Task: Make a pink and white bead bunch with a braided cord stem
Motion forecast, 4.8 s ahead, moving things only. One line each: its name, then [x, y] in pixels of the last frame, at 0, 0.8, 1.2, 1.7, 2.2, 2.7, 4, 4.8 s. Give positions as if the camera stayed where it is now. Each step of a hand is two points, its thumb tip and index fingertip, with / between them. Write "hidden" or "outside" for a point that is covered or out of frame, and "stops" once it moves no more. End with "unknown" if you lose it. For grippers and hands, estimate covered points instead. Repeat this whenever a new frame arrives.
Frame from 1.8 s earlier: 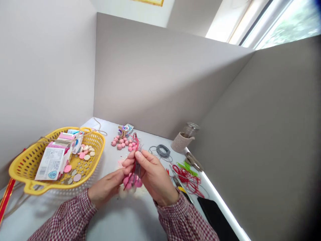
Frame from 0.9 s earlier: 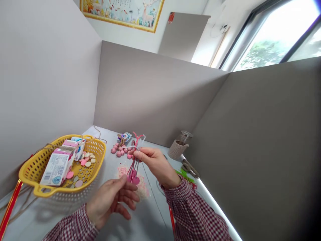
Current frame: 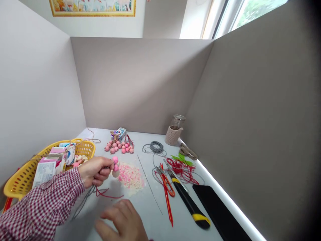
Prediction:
bunch of pink and white beads on cords: [113, 167] [110, 158] [102, 170] [103, 200] [102, 210] [103, 207] [106, 205] [106, 206]
left hand: [119, 161]/[113, 168] [116, 151]/[111, 161] [110, 162]/[106, 173] [109, 205]/[110, 209] [97, 230]/[100, 230] [107, 226]/[112, 219] [113, 206]/[103, 225] [111, 209]/[101, 227]
right hand: [104, 219]/[95, 227] [101, 227]/[97, 198] [113, 186]/[106, 187] [117, 216]/[112, 225] [115, 209]/[114, 213] [118, 199]/[114, 202] [112, 211]/[112, 226] [111, 184]/[111, 181]

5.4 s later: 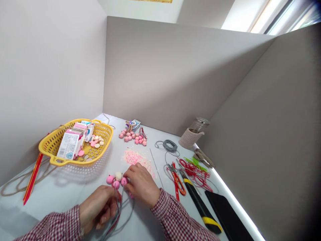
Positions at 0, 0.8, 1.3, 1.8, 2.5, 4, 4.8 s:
left hand: [121, 189]/[119, 206] [117, 190]/[115, 200] [113, 168]/[113, 169] [122, 191]/[116, 205] [118, 165]/[121, 164] [115, 184]/[113, 188] [126, 179]/[117, 191]
right hand: [126, 181]/[126, 179] [125, 190]/[122, 196] [139, 196]/[134, 192] [127, 179]/[128, 199] [133, 183]/[132, 196] [129, 180]/[131, 185] [130, 180]/[128, 183]

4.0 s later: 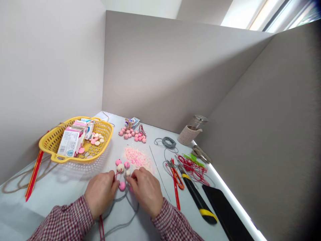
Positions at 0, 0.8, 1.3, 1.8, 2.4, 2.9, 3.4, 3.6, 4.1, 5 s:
bunch of pink and white beads on cords: [122, 178] [122, 179] [122, 178] [123, 181] [124, 182] [124, 182] [123, 184] [123, 184] [123, 185] [120, 184]
left hand: [115, 180]/[113, 184] [126, 175]/[117, 186] [124, 179]/[118, 184] [128, 187]/[118, 192] [132, 188]/[121, 199] [132, 188]/[126, 201] [130, 192]/[118, 198] [128, 194]/[116, 200] [125, 182]/[121, 196] [125, 199]/[124, 199]
right hand: [129, 176]/[131, 180] [131, 176]/[128, 179] [130, 173]/[128, 170] [120, 201]/[117, 203] [120, 202]/[119, 207] [105, 222]/[108, 212] [140, 202]/[137, 204] [143, 194]/[140, 201] [140, 188]/[141, 197] [127, 190]/[117, 173]

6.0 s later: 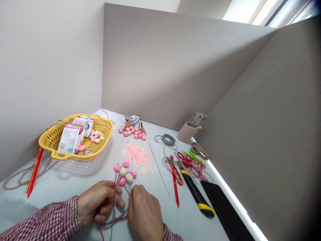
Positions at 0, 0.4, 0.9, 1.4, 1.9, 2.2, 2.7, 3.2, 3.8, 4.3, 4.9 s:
bunch of pink and white beads on cords: [123, 181] [124, 181] [124, 179] [124, 178] [128, 179] [136, 164] [129, 151] [125, 167] [122, 168] stops
left hand: [111, 201]/[120, 189] [126, 188]/[124, 192] [133, 189]/[131, 196] [134, 178]/[123, 202] [136, 164]/[130, 179] [139, 149]/[129, 158] [134, 142]/[123, 147] [132, 149]/[129, 157] [130, 167]/[121, 177] [128, 169]/[122, 174] [125, 174]/[119, 176]
right hand: [138, 199]/[132, 199] [137, 186]/[137, 188] [132, 181]/[130, 178] [128, 196]/[123, 182] [148, 177]/[146, 171] [152, 175]/[147, 177] [145, 171]/[141, 176] [130, 168]/[125, 170] [123, 174]/[120, 177] [130, 191]/[130, 196] [121, 180]/[121, 177]

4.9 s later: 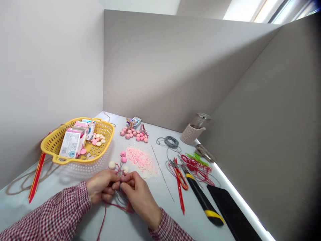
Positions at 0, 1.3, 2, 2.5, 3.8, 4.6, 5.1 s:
left hand: [127, 179]/[121, 180] [125, 179]/[115, 177] [115, 181]/[117, 177] [123, 186]/[117, 186] [123, 185]/[121, 183] [122, 182]/[117, 184] [120, 162]/[118, 168]
right hand: [122, 185]/[123, 182] [121, 185]/[122, 185] [121, 180]/[122, 184] [120, 179]/[118, 186] [120, 184]/[118, 193] [119, 175]/[116, 194] [118, 186]/[118, 190]

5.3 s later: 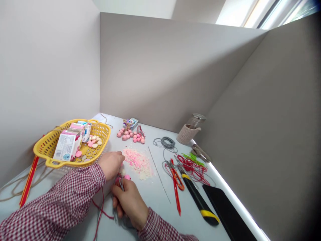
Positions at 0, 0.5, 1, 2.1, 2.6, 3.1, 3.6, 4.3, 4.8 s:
left hand: [117, 164]/[122, 166] [118, 164]/[122, 164] [119, 161]/[123, 161] [103, 177]/[101, 181] [104, 181]/[106, 186] [106, 190]/[107, 192] [111, 190]/[109, 202] [113, 182]/[110, 193] [121, 184]/[111, 195]
right hand: [114, 189]/[113, 191] [114, 190]/[114, 191] [115, 190]/[114, 192] [113, 194]/[113, 196] [116, 196]/[113, 200] [116, 198]/[110, 199] [113, 184]/[112, 200] [113, 190]/[109, 197] [112, 200]/[107, 207]

